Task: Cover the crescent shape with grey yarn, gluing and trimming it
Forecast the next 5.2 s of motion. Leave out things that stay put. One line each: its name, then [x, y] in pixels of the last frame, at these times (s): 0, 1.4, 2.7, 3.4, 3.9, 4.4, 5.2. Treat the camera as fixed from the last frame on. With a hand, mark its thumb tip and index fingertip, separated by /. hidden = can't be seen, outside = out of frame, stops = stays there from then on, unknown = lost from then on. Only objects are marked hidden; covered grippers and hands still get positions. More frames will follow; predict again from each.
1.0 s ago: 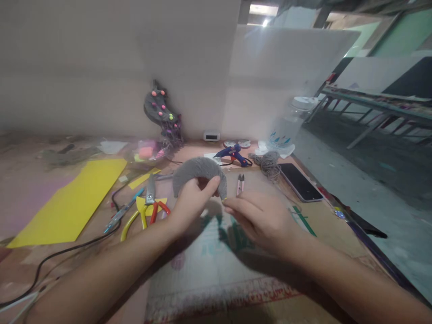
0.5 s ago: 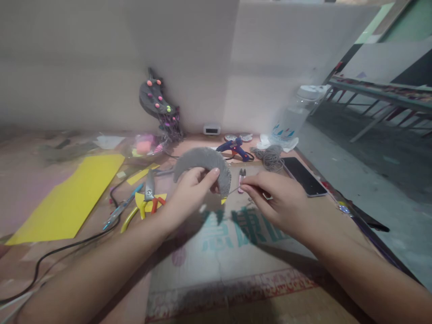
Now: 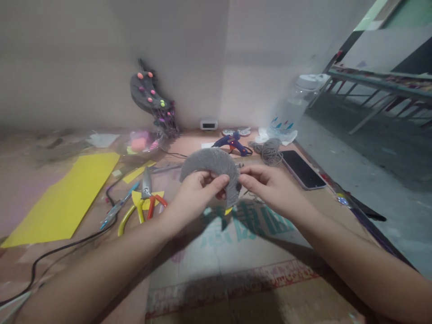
grey yarn-wrapped crescent: [213, 161] [212, 156] [208, 154] [206, 153] [205, 152] [205, 155] [210, 161]
left hand: [229, 175]/[223, 192] [236, 209]/[240, 184] [232, 201]/[240, 185] [226, 187]/[232, 182] [227, 183]/[230, 179] [227, 184]/[229, 179] [230, 184]/[230, 178]
right hand: [236, 177]/[234, 182] [253, 187]/[255, 193] [251, 193]/[252, 198] [245, 197]/[240, 191] [246, 194]/[240, 191] [241, 195]/[237, 193] [251, 206]/[235, 201]

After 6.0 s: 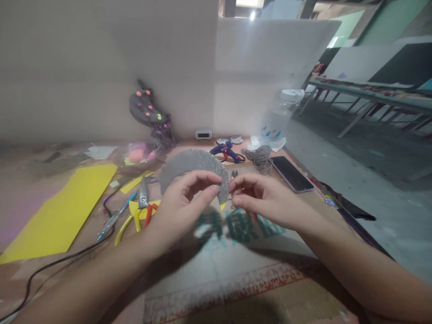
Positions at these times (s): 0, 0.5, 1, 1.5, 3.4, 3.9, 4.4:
grey yarn-wrapped crescent: [196, 162] [201, 164] [201, 163] [203, 163] [194, 154] [192, 153] [185, 151]
left hand: [217, 187]/[218, 183] [224, 205]/[225, 187] [225, 203]/[223, 189] [225, 197]/[215, 206] [215, 184]/[203, 197] stops

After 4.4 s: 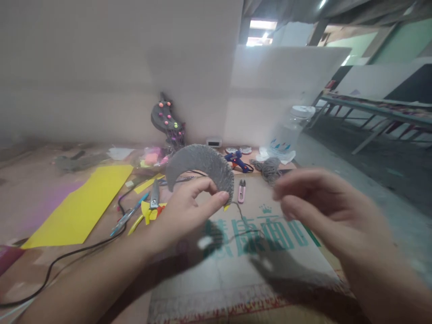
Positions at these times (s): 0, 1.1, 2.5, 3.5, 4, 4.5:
grey yarn-wrapped crescent: [202, 158] [210, 168] [215, 137] [213, 147] [217, 151] [220, 153]
pink thread snips: [242, 191] [242, 191] hidden [268, 184] [260, 187] [258, 188]
left hand: [227, 193]/[214, 205] [232, 200]/[221, 210] [242, 158]/[232, 184] [238, 168]/[216, 187] [243, 173]/[221, 191] [246, 173]/[224, 192]

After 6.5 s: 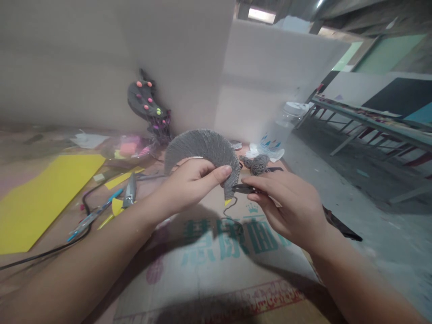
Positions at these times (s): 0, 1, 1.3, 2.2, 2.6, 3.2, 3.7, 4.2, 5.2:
grey yarn-wrapped crescent: [204, 145] [205, 145] [205, 145] [207, 146] [217, 154] [225, 152] [226, 152] [231, 153] [235, 163]
pink thread snips: [246, 189] [249, 187] [245, 190] [261, 182] [262, 192] [269, 185] [269, 183] [269, 182] [265, 195]
left hand: [231, 167]/[207, 188] [231, 167]/[208, 189] [233, 167]/[207, 189] [232, 171]/[209, 191] [240, 185]/[213, 201] [244, 196]/[230, 203] [247, 198]/[232, 206] [243, 196]/[232, 206] [247, 186]/[236, 202]
right hand: [251, 195]/[244, 185] [251, 191]/[243, 183] [251, 195]/[241, 186] [258, 191]/[248, 179] [244, 193]/[254, 203] [248, 188]/[266, 201] [249, 186]/[263, 199] [251, 186]/[267, 198] [246, 193]/[245, 198]

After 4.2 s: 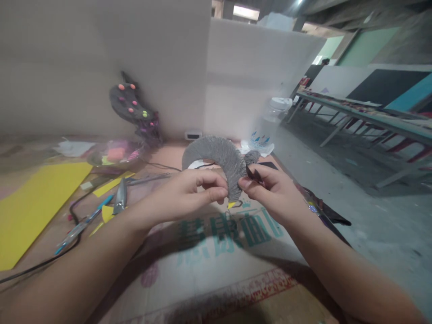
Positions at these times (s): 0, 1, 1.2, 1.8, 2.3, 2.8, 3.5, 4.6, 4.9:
grey yarn-wrapped crescent: [216, 151] [221, 160] [232, 151] [237, 146] [234, 151] [237, 160] [204, 155] [207, 151] [196, 148]
pink thread snips: [254, 176] [251, 190] [252, 188] [251, 189] [255, 181] [246, 191] [245, 184] [254, 180] [253, 176]
left hand: [230, 191]/[221, 203] [232, 182]/[225, 199] [225, 176]/[220, 199] [219, 167]/[218, 194] [230, 191]/[220, 198] [233, 191]/[237, 186] [232, 177]/[216, 190] [228, 176]/[216, 201] [225, 178]/[209, 200]
right hand: [238, 182]/[253, 192] [234, 189]/[233, 194] [234, 190]/[239, 191] [228, 191]/[237, 201] [233, 186]/[245, 197] [222, 205]/[228, 208] [226, 188]/[231, 196] [231, 184]/[236, 197] [249, 185]/[234, 179]

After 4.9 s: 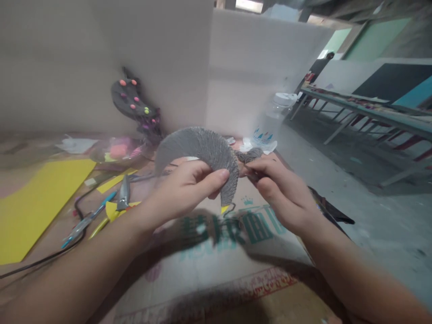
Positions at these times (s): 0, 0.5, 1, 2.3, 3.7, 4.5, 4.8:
grey yarn-wrapped crescent: [199, 144] [193, 139] [199, 144] [200, 143] [199, 143] [212, 148] [213, 144]
pink thread snips: [257, 173] [238, 190] [237, 191] [236, 192] [271, 181] [254, 179] [251, 184]
left hand: [228, 174]/[212, 197] [224, 169]/[208, 191] [226, 170]/[208, 195] [229, 172]/[213, 195] [228, 170]/[208, 197] [235, 185]/[221, 196] [233, 184]/[221, 194]
right hand: [253, 182]/[238, 176] [242, 196]/[235, 185] [240, 195]/[235, 186] [240, 197]/[236, 189] [247, 189]/[245, 175] [236, 187]/[252, 201] [235, 191]/[241, 199]

